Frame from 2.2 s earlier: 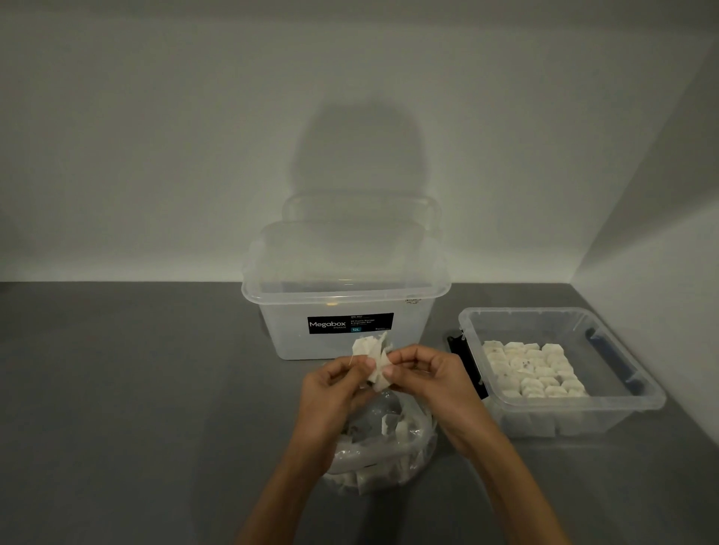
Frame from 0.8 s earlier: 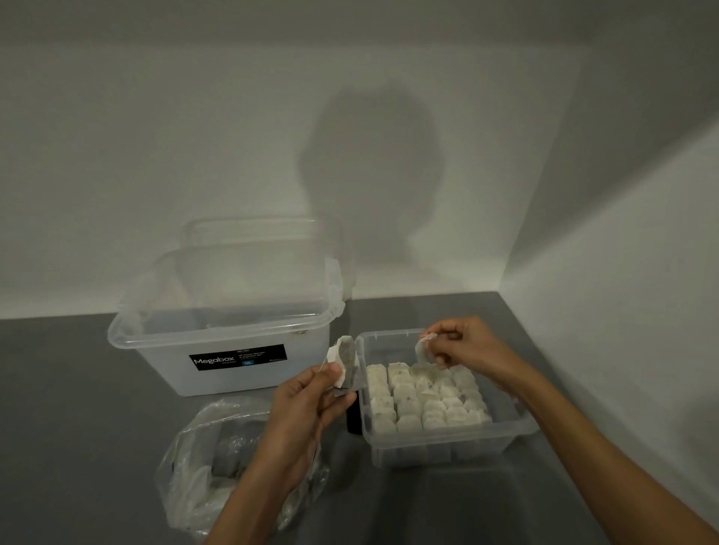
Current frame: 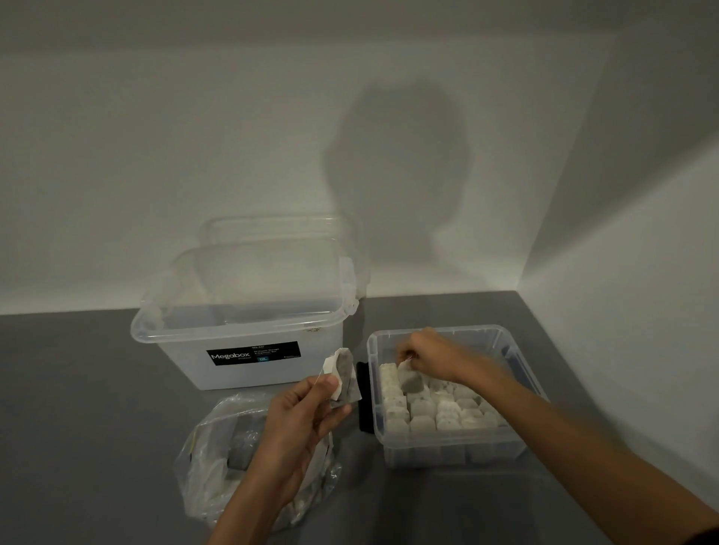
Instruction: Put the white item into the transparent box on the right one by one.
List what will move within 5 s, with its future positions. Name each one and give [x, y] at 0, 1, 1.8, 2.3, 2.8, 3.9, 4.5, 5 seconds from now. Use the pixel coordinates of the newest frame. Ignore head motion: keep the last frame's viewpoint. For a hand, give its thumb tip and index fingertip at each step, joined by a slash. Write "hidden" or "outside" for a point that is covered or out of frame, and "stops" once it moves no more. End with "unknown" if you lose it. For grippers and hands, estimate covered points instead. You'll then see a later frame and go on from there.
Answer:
white tea bag: [410, 376] [392, 378] stops
white tea bag: [344, 374] [335, 383] [335, 384] [354, 378] [421, 356] [413, 378] stops
white tea bag: [336, 374] [327, 383] [327, 384] [346, 379] [355, 385] [363, 383] [441, 365] [436, 377]
left hand: [336, 380]/[348, 383] [327, 388]/[340, 391] [326, 389]/[339, 391] [348, 384]/[361, 392] [349, 388]/[362, 389] [361, 400]/[344, 357] [379, 386]/[372, 354] [375, 409]/[373, 385]
right hand: [410, 359]/[400, 363] [399, 357]/[393, 361] [397, 355]/[393, 359] [371, 342]/[362, 332] [420, 340]/[411, 345] [397, 344]/[396, 344] [454, 348]/[447, 357] [443, 363]/[440, 371]

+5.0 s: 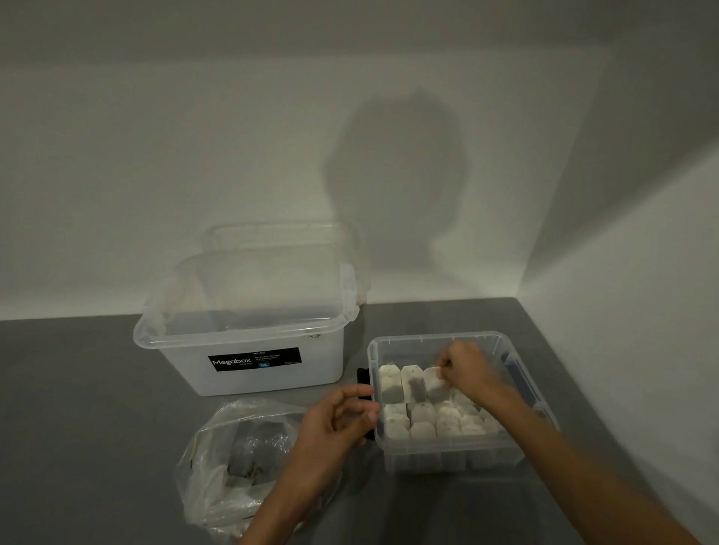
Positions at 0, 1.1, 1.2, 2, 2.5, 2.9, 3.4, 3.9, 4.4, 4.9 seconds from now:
white tea bag: hidden hidden hidden hidden hidden [252, 453] [269, 413] [270, 386] [363, 358] [464, 369]
white tea bag: hidden hidden hidden hidden hidden [251, 422] [292, 396] [295, 396] [382, 375] [548, 399]
left hand: [376, 415]/[374, 391] [230, 452]/[236, 420] [233, 462]/[234, 417] [207, 461]/[214, 414] [205, 461]/[214, 417] [211, 429]/[213, 395] [264, 426]/[257, 402] [268, 389]/[262, 362] [352, 348]/[351, 349] [464, 350]/[459, 351]
right hand: [443, 370]/[441, 377] [254, 459]/[250, 465] [249, 468]/[248, 464] [246, 445]/[243, 462] [234, 494]/[237, 464] [238, 443]/[237, 442] [271, 395]/[270, 400] [278, 387]/[271, 393] [357, 361]/[350, 361] [510, 390]/[522, 368]

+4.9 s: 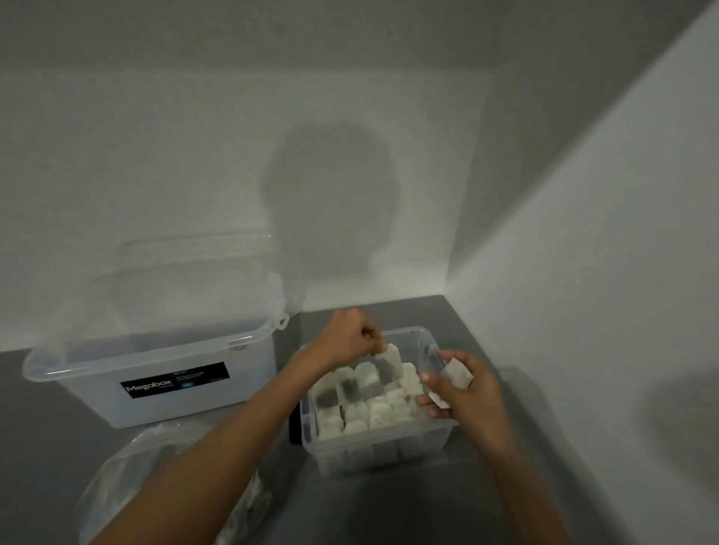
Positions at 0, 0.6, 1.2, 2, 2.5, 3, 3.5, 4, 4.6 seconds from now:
white tea bag: [388, 363] [393, 380] stops
white tea bag: [452, 380] [471, 382] [441, 364] [414, 352] [409, 363] [405, 372] stops
left hand: [385, 345]/[381, 347] [380, 358]/[383, 347] [443, 375]/[456, 357] [405, 347]/[407, 323] [369, 361]/[372, 352] [326, 369]/[331, 362] [161, 421]/[170, 415] [138, 537]/[147, 481] [135, 522]/[144, 469]
right hand: [422, 376]/[434, 355] [457, 374]/[460, 360] [453, 360]/[438, 357] [420, 335]/[414, 336] [401, 356]/[393, 348] [407, 345]/[401, 339] [207, 395]/[212, 400] [175, 541]/[176, 531] [170, 539]/[174, 536]

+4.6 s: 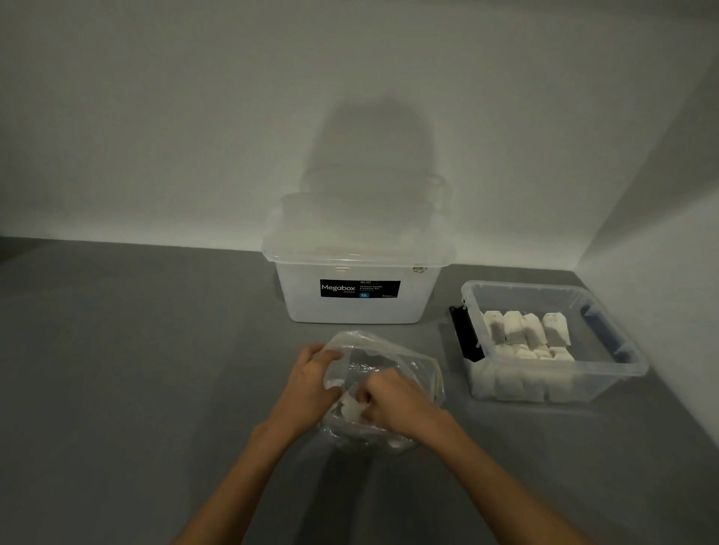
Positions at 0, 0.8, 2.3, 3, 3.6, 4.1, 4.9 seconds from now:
white tea bag: hidden [389, 345] [399, 313] [504, 277] [499, 327] stops
white tea bag: hidden [399, 327] [410, 306] [562, 259] [529, 323] [524, 326] [520, 328]
left hand: [341, 385]/[342, 349] [377, 346]/[373, 335] [401, 317]/[402, 313] [506, 263]/[510, 256] [504, 307]/[505, 312] [491, 320]/[490, 305] [476, 260]/[462, 263]
right hand: [367, 404]/[367, 404] [401, 332]/[405, 322] [413, 316]/[414, 292] [559, 251]/[551, 251] [541, 314]/[526, 317] [530, 311]/[526, 316] [487, 263]/[486, 272]

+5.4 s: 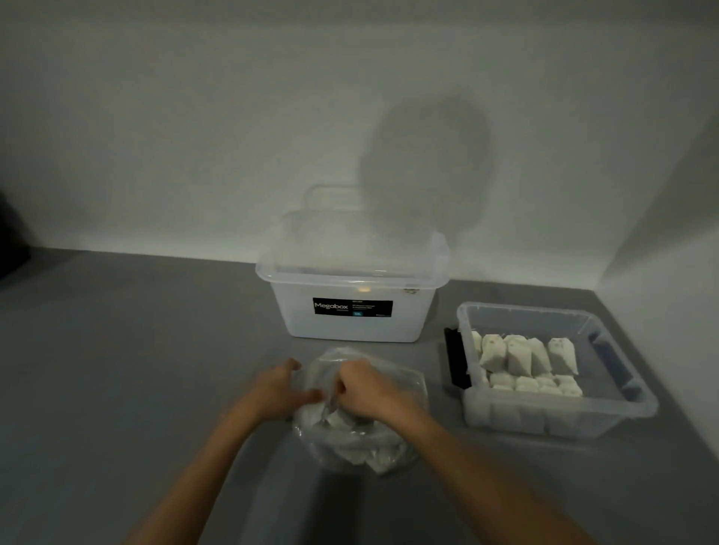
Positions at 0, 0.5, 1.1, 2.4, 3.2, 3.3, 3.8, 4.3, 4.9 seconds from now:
white tea bag: hidden hidden hidden [340, 345] [382, 330] [396, 323] [512, 295] [549, 359] [538, 359]
white tea bag: hidden hidden hidden [379, 367] [397, 318] [411, 311] [560, 290] [570, 355] [570, 357]
left hand: [323, 393]/[299, 368] [297, 410]/[307, 411] [303, 394]/[306, 390] [344, 354]/[348, 356] [383, 336]/[387, 334] [399, 328]/[403, 329] [506, 293]/[492, 289] [540, 346]/[544, 346] [531, 344]/[530, 338]
right hand: [340, 392]/[339, 399] [320, 422]/[312, 393] [330, 401]/[327, 404] [376, 368]/[366, 337] [413, 297]/[403, 304] [422, 296]/[415, 294] [575, 284]/[566, 272] [588, 332]/[578, 337] [571, 336]/[564, 332]

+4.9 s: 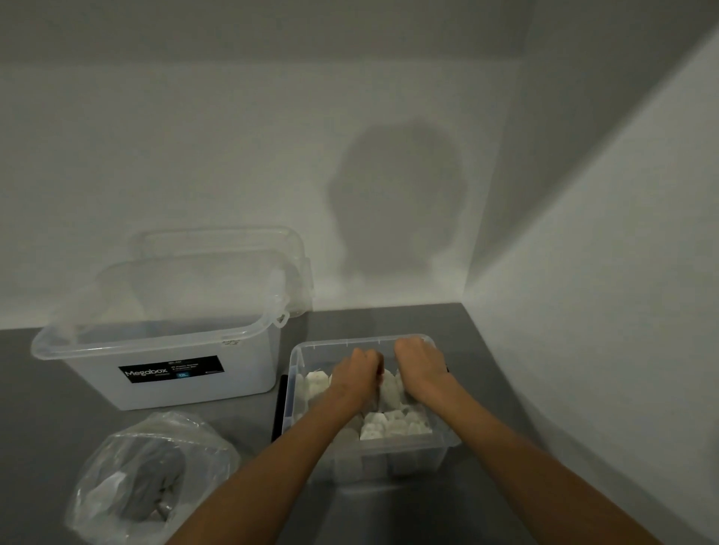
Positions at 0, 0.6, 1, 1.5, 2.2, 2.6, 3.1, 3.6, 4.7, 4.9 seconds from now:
white tea bag: hidden hidden hidden hidden hidden hidden [149, 477] [117, 455] [117, 440] [137, 422]
white tea bag: hidden hidden hidden hidden hidden hidden [156, 477] [129, 449] [169, 441] [197, 428]
left hand: [377, 375]/[378, 369] [378, 361]/[372, 362] [321, 342]/[323, 341] [148, 429]/[152, 436] [205, 486]/[216, 490] [200, 506]/[200, 508] [158, 450]/[147, 455] [115, 440]/[125, 431] [119, 436]/[126, 428] [137, 412]/[148, 393]
right hand: [408, 362]/[404, 358] [415, 346]/[404, 344] [340, 329]/[339, 334] [162, 421]/[166, 427] [208, 487]/[197, 428] [208, 491]/[198, 423] [194, 461]/[191, 421] [112, 449]/[129, 438] [179, 421]/[176, 420] [211, 405]/[199, 399]

